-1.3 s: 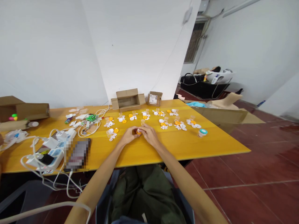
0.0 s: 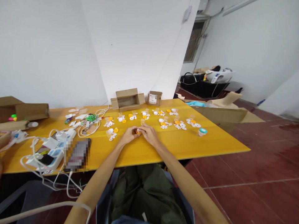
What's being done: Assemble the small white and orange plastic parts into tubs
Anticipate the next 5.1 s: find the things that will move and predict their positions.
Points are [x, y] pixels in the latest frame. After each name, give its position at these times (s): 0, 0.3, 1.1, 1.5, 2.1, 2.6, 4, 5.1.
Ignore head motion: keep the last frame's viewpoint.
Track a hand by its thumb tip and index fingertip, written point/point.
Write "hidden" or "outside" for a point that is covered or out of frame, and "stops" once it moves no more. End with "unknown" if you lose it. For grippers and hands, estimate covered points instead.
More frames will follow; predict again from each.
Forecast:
left hand: [141, 135]/[140, 132] [141, 135]/[140, 132] [140, 135]/[141, 131] [140, 134]/[140, 130] [139, 132]/[138, 127] [140, 132]/[138, 128] [141, 133]/[138, 129] [140, 130]/[138, 125]

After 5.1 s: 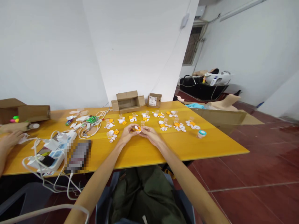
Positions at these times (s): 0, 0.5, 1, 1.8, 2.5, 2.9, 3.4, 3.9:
small clear plastic tub: [143, 124] [143, 124] [143, 124] [142, 124] [138, 127] stops
right hand: [139, 130]/[139, 129] [141, 129]/[137, 132] [138, 128]/[139, 129] [142, 126]/[139, 123] [137, 129]/[135, 127] [137, 130]/[134, 129] stops

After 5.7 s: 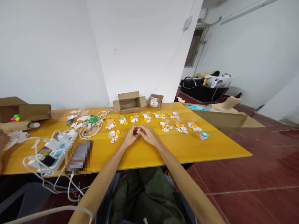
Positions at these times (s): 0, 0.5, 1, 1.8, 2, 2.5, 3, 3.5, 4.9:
left hand: [141, 134]/[139, 130] [141, 134]/[139, 129] [139, 129]/[137, 127] [139, 128]/[139, 127] [139, 129]/[139, 127] [139, 128]/[139, 129] [139, 127]/[140, 130] [139, 126]/[139, 131] [140, 128]/[140, 127]

